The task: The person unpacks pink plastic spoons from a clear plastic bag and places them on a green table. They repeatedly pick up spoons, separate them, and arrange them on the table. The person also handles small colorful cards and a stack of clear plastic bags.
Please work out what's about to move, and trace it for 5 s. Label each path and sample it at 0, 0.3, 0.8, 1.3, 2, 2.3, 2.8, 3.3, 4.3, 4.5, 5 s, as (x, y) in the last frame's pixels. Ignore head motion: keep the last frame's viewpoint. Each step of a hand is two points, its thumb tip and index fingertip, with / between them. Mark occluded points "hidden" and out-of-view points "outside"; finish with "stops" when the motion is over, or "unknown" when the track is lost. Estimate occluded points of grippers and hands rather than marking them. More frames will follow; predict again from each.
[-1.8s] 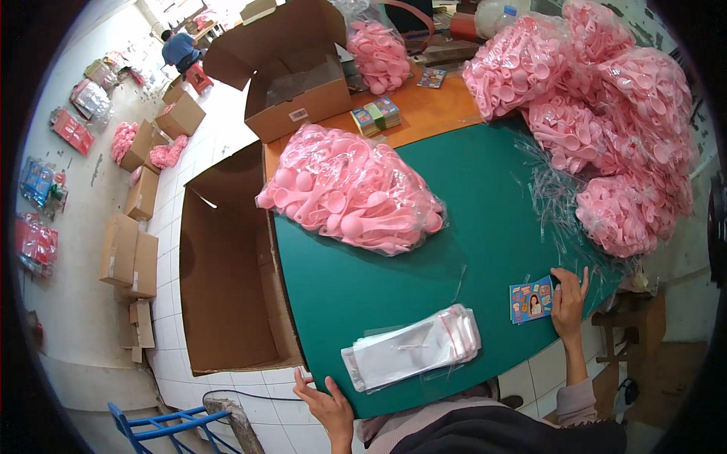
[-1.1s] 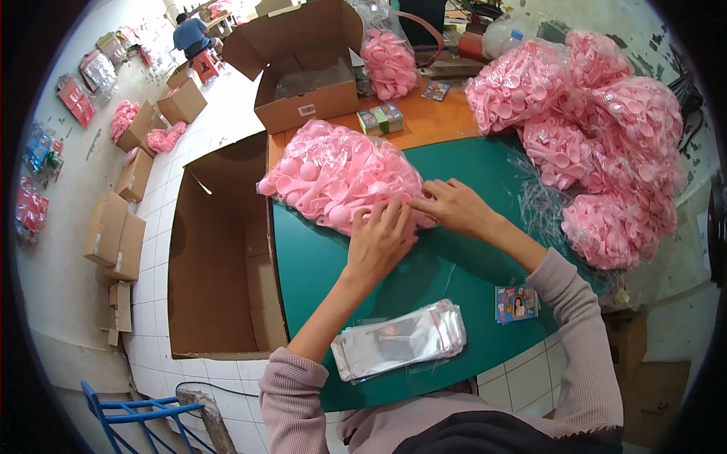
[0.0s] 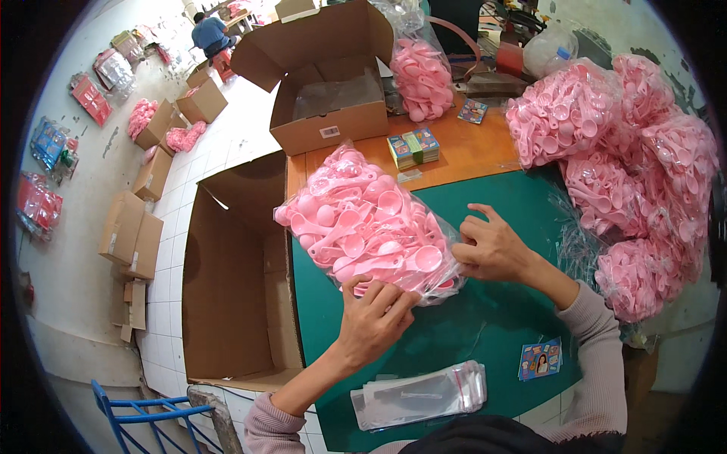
clear bag of pink spoons: (369, 227) (369, 227) (365, 229) (370, 240) (375, 233) (346, 216) (352, 221) stops
left hand: (401, 305)/(415, 296) (414, 306)/(424, 293) (392, 336)/(399, 330) (390, 366)/(414, 365) (305, 170)/(306, 173) (270, 126)/(273, 128) (368, 403)/(392, 381) outside outside outside outside
right hand: (459, 265)/(466, 256) (449, 282)/(447, 271) (470, 266)/(467, 262) (481, 235)/(480, 239) (419, 291)/(404, 234) (393, 284)/(377, 239) (433, 294)/(413, 253) (422, 330)/(417, 302) (407, 333)/(407, 293) (406, 333)/(407, 294) (414, 324)/(421, 301)

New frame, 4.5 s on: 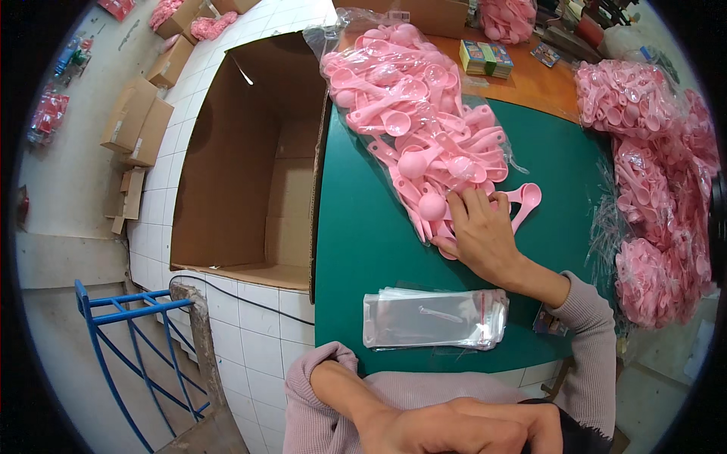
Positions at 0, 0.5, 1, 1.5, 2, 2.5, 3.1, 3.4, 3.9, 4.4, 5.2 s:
bunch of pink spoons: (473, 211) (474, 206) (499, 202) (508, 153) (529, 87) (525, 90) (525, 90) (525, 90) (525, 90) (525, 90) hidden
bunch of pink spoons: hidden hidden hidden hidden hidden (448, 204) (443, 205) (435, 204) (440, 192) (477, 213) (537, 89)
left hand: outside outside outside/(435, 442) outside outside outside outside outside outside outside (373, 260)/(369, 247)
right hand: (437, 241)/(451, 196) (448, 234)/(462, 209) (501, 231)/(495, 227) (500, 190)/(477, 191) (539, 85)/(544, 89) (421, 223)/(428, 190) (457, 219)/(457, 198) (442, 221)/(451, 200) (441, 210)/(444, 196) (514, 236)/(517, 230) (548, 108)/(549, 107)

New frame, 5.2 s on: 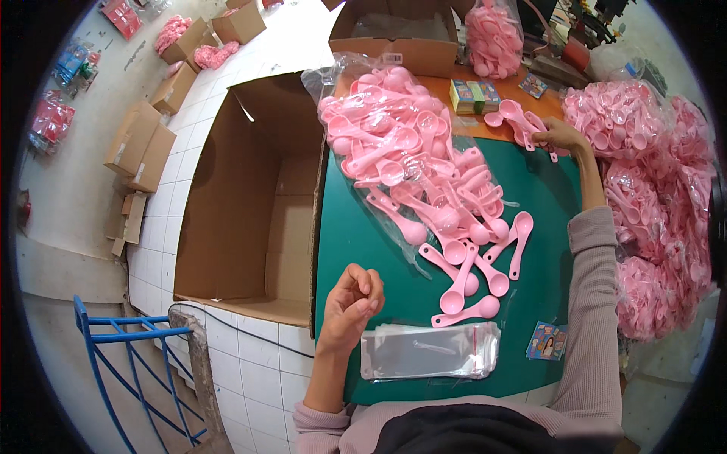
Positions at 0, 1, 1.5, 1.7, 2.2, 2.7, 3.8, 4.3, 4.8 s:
left hand: (365, 303)/(362, 290) (311, 304)/(324, 325) (324, 315)/(330, 324) (321, 311)/(326, 316) (318, 305)/(327, 310) (318, 300)/(327, 306) (320, 293)/(327, 298) stops
right hand: (532, 140)/(533, 139) (435, 246)/(432, 203) (442, 251)/(437, 229) (502, 124)/(504, 112) (528, 136)/(522, 126) (533, 135)/(527, 124) (528, 126)/(520, 107) (496, 161)/(491, 140) (509, 134)/(512, 121)

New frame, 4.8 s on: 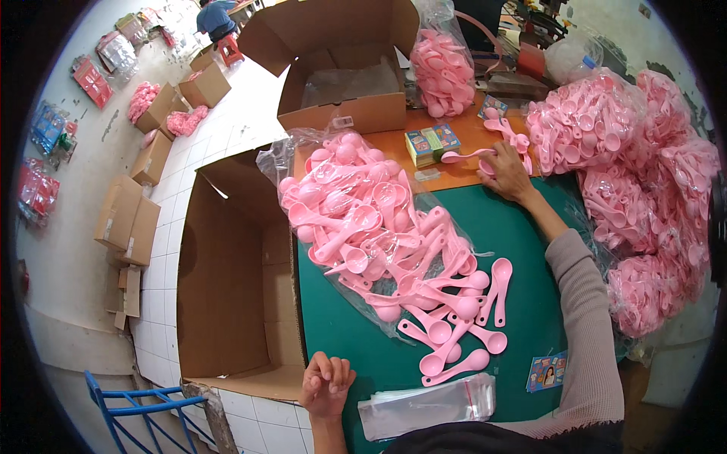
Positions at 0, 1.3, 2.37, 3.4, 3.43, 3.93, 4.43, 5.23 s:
bunch of pink spoons: hidden (428, 314) (432, 292) (472, 169) (472, 169) (472, 169) (472, 169) hidden
bunch of pink spoons: hidden hidden (480, 329) (480, 329) (480, 329) (469, 324) (470, 359) (495, 240)
left hand: (313, 378)/(324, 378) outside outside outside outside outside (306, 417)/(305, 414) (328, 430)/(324, 423)
right hand: (480, 171)/(481, 155) (447, 316)/(434, 294) (456, 283)/(448, 264) (512, 286)/(489, 285) (514, 290)/(491, 290) (494, 323)/(481, 309) (498, 350)/(487, 333) (516, 244)/(514, 227)

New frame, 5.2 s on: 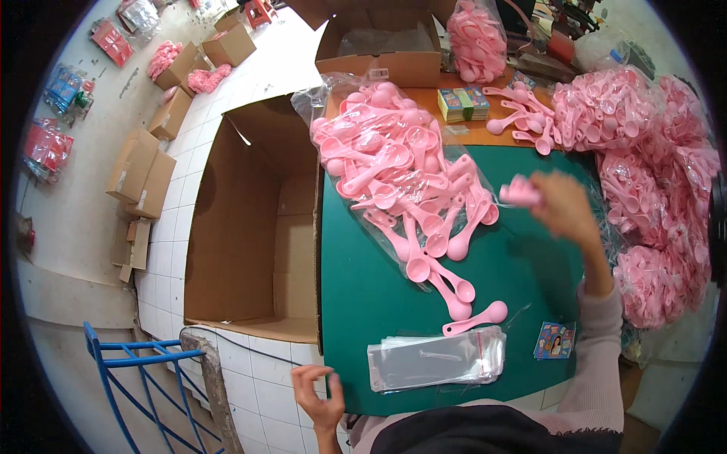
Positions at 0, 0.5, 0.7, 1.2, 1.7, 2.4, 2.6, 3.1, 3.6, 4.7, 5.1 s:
bunch of pink spoons: (521, 193) (520, 101) (520, 101) hidden hidden hidden hidden hidden hidden hidden hidden
bunch of pink spoons: hidden (448, 229) (446, 237) (444, 263) (447, 263) (509, 236) (511, 235) (524, 105) (530, 110) (530, 110) hidden
bunch of pink spoons: hidden hidden hidden hidden hidden hidden hidden (482, 185) (482, 190) (487, 262) (511, 252)
left hand: (332, 377)/(329, 368) (424, 423)/(439, 430) (426, 427)/(436, 432) outside/(535, 453) (504, 402)/(499, 396) (520, 367)/(519, 349) (533, 416)/(532, 377) unknown
right hand: (538, 207)/(538, 190) (453, 263)/(439, 238) (458, 246)/(451, 216) (443, 276)/(450, 233) (456, 281)/(450, 245) (500, 247)/(497, 233) (505, 245)/(502, 232) (536, 116)/(537, 93) (480, 215)/(477, 193) (483, 280)/(495, 228) (506, 257)/(505, 244)

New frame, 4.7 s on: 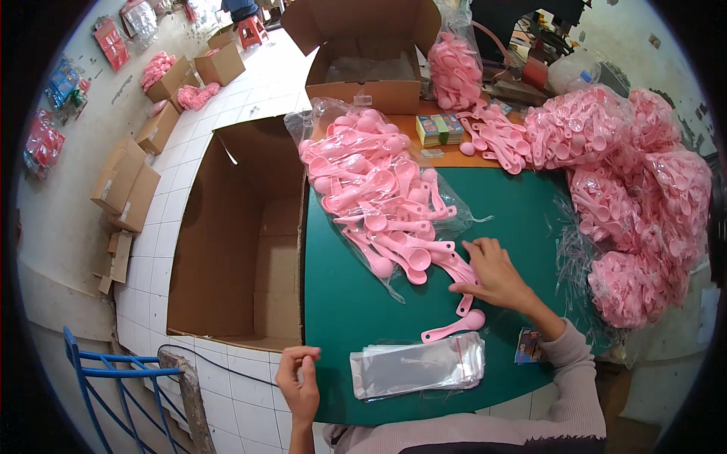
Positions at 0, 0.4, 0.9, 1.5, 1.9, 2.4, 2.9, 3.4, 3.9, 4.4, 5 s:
bunch of pink spoons: (460, 276) (482, 264) (511, 159) (497, 135) (497, 135) hidden hidden hidden hidden hidden hidden
bunch of pink spoons: hidden (410, 254) (410, 254) (406, 252) (441, 252) (506, 242) (516, 155) (505, 148) stops
bunch of pink spoons: hidden hidden hidden hidden hidden hidden hidden (437, 213) (437, 213) (429, 213) (436, 264)
left hand: (310, 362)/(316, 357) (316, 395)/(306, 387) (312, 395)/(302, 387) (319, 379)/(302, 365) (318, 378)/(306, 368) (316, 377)/(303, 367) (313, 378)/(301, 370) (313, 379)/(301, 371) (315, 376)/(304, 368) stops
right hand: (457, 291)/(466, 243) (478, 269)/(477, 258) (518, 147)/(510, 153) (403, 265)/(407, 226) (427, 278)/(411, 251) (502, 245)/(494, 212) (518, 145)/(509, 139) (505, 173)/(507, 155) (462, 284)/(458, 272) (418, 226)/(430, 205) (460, 282)/(448, 266)

